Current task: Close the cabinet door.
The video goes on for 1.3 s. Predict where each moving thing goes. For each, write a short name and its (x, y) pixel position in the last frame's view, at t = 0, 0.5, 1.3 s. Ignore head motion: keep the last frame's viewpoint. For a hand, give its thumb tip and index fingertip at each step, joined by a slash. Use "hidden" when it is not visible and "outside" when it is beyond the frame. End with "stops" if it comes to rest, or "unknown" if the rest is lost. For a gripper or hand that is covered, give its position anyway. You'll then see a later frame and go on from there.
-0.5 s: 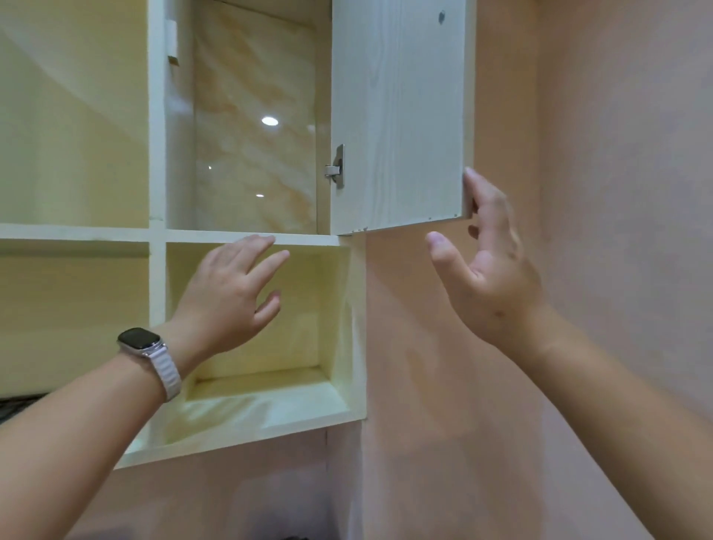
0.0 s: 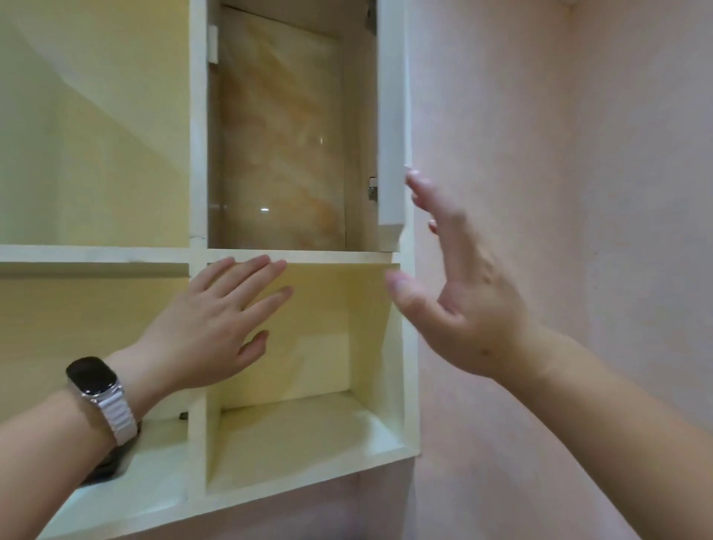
cream cabinet door: (391, 111) (295, 138) (286, 133)
left hand: (266, 332)/(280, 289) (257, 330)/(274, 294) (254, 331)/(259, 302)
right hand: (391, 263)/(415, 172) (282, 273)/(281, 186) (282, 285)/(259, 228)

